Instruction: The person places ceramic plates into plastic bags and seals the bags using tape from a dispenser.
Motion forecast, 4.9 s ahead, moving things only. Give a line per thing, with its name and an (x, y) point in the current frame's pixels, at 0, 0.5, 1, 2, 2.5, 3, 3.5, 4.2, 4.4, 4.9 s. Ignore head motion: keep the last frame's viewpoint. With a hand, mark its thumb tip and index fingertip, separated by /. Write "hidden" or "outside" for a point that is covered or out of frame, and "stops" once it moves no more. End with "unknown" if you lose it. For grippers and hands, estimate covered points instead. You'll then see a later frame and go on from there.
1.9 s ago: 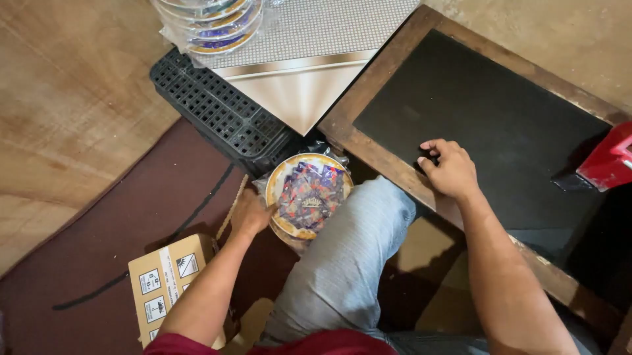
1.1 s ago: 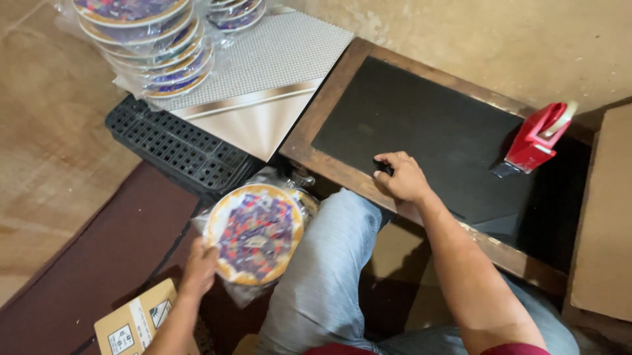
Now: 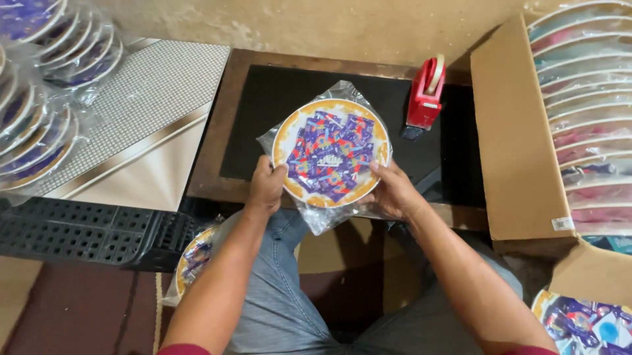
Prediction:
gold-rimmed white plate with purple sachets in a clear plastic bag: (332, 154) (334, 145) (332, 146) (372, 140) (376, 153) (374, 148) (374, 145) (380, 139) (376, 127) (379, 128)
left hand: (290, 165)/(283, 164) (295, 162)/(288, 154) (298, 162)/(291, 157) (345, 177)/(335, 156) (351, 174)/(348, 154) (334, 155)/(337, 136) (338, 176)/(338, 171) (331, 163)/(343, 150) (331, 153)/(338, 138) (333, 173)/(336, 169)
right hand: (376, 164)/(370, 153) (322, 209)/(330, 174) (327, 186)/(315, 164) (404, 155)/(405, 149) (398, 183)/(422, 162) (414, 181)/(410, 176) (422, 168)/(445, 142) (410, 180)/(417, 177) (400, 169)/(408, 166) (424, 183)/(414, 171)

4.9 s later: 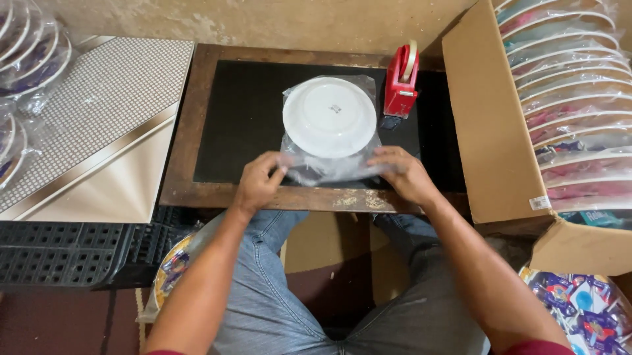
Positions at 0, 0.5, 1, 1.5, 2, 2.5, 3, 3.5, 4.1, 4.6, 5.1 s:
left hand: (288, 172)/(290, 167) (311, 186)/(308, 172) (328, 208)/(333, 181) (328, 215)/(332, 191) (300, 201)/(307, 196) (273, 219)/(283, 191) (281, 201)/(279, 200) (331, 169)/(336, 166) (321, 201)/(326, 161) (330, 210)/(330, 181) (332, 192)/(330, 184)
right hand: (379, 173)/(369, 161) (374, 190)/(390, 184) (377, 197)/(391, 184) (373, 187)/(380, 178) (335, 212)/(333, 187) (332, 216)/(331, 191) (335, 217)/(333, 195) (334, 226)/(341, 206) (365, 209)/(355, 171) (346, 207)/(347, 191) (346, 189)/(353, 181)

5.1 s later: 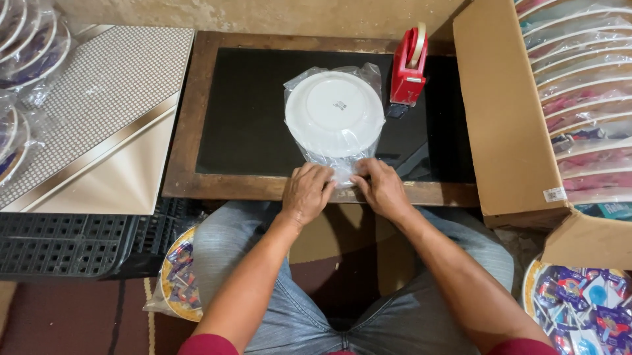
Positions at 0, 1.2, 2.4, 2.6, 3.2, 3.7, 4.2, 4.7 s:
gold-rimmed white plate with purple sachets in a clear plastic bag: (334, 116) (333, 121) (335, 126) (336, 128) (335, 131) (330, 134) stops
left hand: (336, 183)/(334, 175) (334, 173)/(338, 168) (336, 175)/(332, 168) (337, 170)/(331, 169) (336, 168)/(325, 175) (337, 171)/(325, 174) (334, 169)/(334, 152) (336, 171)/(335, 153)
right hand: (350, 180)/(357, 171) (352, 172)/(352, 166) (351, 174)/(355, 165) (353, 166)/(357, 168) (350, 170)/(357, 170) (351, 169)/(359, 173) (350, 171)/(360, 162) (348, 164)/(359, 165)

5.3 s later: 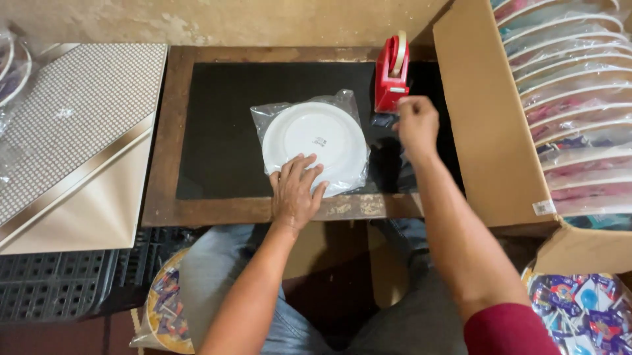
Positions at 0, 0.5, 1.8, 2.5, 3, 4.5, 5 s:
left hand: (328, 183)/(322, 170) (327, 182)/(322, 170) (328, 181)/(322, 170) (328, 183)/(323, 172) (328, 185)/(323, 172) (326, 175)/(320, 177) (310, 214)/(306, 190)
right hand: (403, 103)/(400, 105) (403, 82)/(401, 90) (395, 95)/(396, 98) (355, 174)/(346, 176) (344, 183)/(337, 184) (339, 197)/(345, 177) (340, 192)/(347, 176)

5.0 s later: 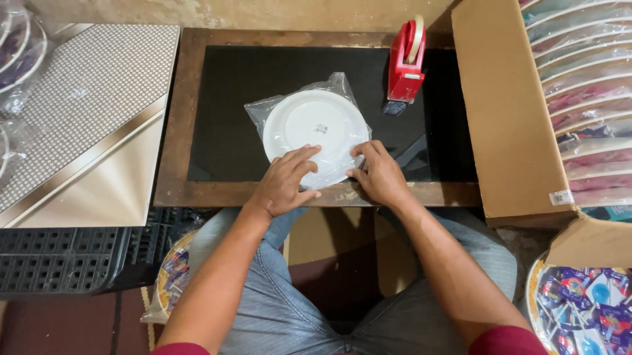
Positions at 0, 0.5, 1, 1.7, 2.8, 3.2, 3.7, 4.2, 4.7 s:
left hand: (319, 195)/(315, 171) (326, 171)/(323, 150) (329, 163)/(328, 150) (327, 160)/(324, 149) (327, 160)/(323, 151) (328, 161)/(320, 154) (322, 158)/(320, 157) (332, 164)/(325, 145) (331, 159)/(323, 147)
right hand: (349, 175)/(356, 159) (352, 169)/(358, 151) (358, 157)/(362, 135) (402, 62)/(403, 71) (407, 93)/(406, 96) (353, 152)/(345, 154) (341, 164)/(333, 158) (346, 168)/(335, 156) (353, 160)/(344, 142)

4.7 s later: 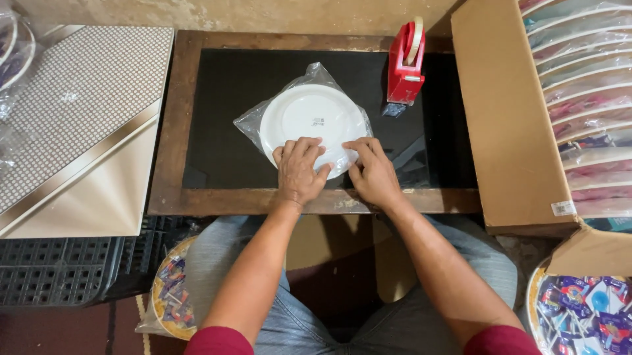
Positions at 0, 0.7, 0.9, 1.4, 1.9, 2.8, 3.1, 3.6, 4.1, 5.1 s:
gold-rimmed white plate with purple sachets in a clear plastic bag: (313, 132) (313, 133) (314, 132) (312, 131) (321, 133) (327, 130) (324, 131) stops
left hand: (332, 165)/(324, 153) (331, 149)/(322, 156) (332, 147)/(323, 156) (282, 149)/(291, 134) (286, 150)/(303, 132) (312, 195)/(315, 175) (325, 207)/(322, 181) (338, 206)/(334, 189) (341, 207)/(339, 194) (335, 159)/(324, 161)
right hand: (354, 166)/(345, 149) (349, 173)/(343, 150) (347, 174)/(342, 150) (339, 176)/(335, 164) (355, 159)/(360, 140) (372, 164)/(367, 145) (371, 166)/(363, 143) (370, 173)/(365, 159) (368, 175)/(363, 162) (341, 172)/(353, 170)

